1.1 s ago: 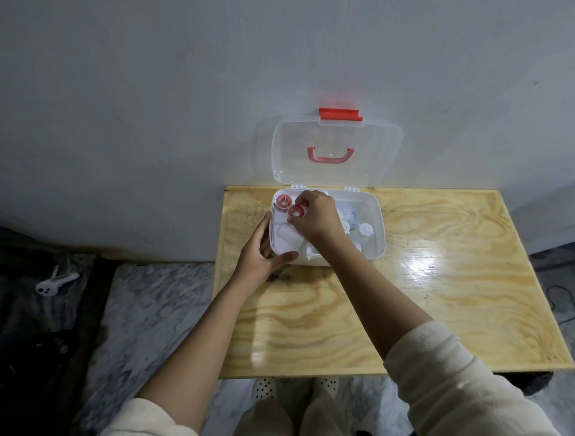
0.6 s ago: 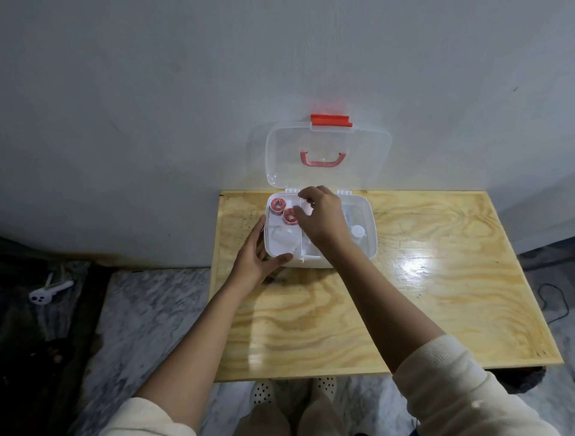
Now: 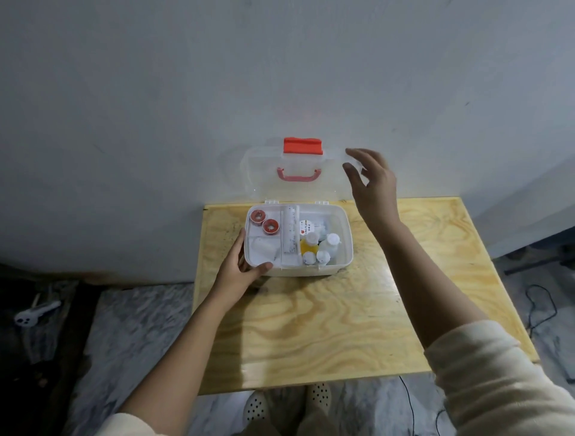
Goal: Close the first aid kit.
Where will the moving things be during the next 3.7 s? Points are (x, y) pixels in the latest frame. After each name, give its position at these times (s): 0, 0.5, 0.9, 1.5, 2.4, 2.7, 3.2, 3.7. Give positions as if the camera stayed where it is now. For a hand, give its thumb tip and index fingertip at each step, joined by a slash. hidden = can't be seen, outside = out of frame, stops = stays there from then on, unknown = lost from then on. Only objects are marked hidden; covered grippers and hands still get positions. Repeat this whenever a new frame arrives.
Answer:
clear plastic first aid kit with red handle: (298, 236) (298, 236) (298, 236) (298, 237) (298, 236) (298, 235) (319, 232) (331, 213)
small red tape roll: (270, 227) (270, 227) (270, 227) (270, 227) (270, 227) (270, 227) (293, 220) (306, 202)
left hand: (272, 264)/(248, 227) (271, 264)/(253, 233) (273, 264)/(252, 230) (275, 250)/(252, 220) (278, 249)/(257, 220) (276, 249)/(254, 219) (301, 245)/(273, 216) (312, 224)/(285, 199)
right hand: (348, 163)/(347, 151) (346, 246)/(351, 230) (340, 257)/(347, 241) (317, 255)/(312, 251) (300, 262)/(309, 225) (304, 254)/(315, 220) (340, 240)/(370, 214) (350, 217)/(377, 192)

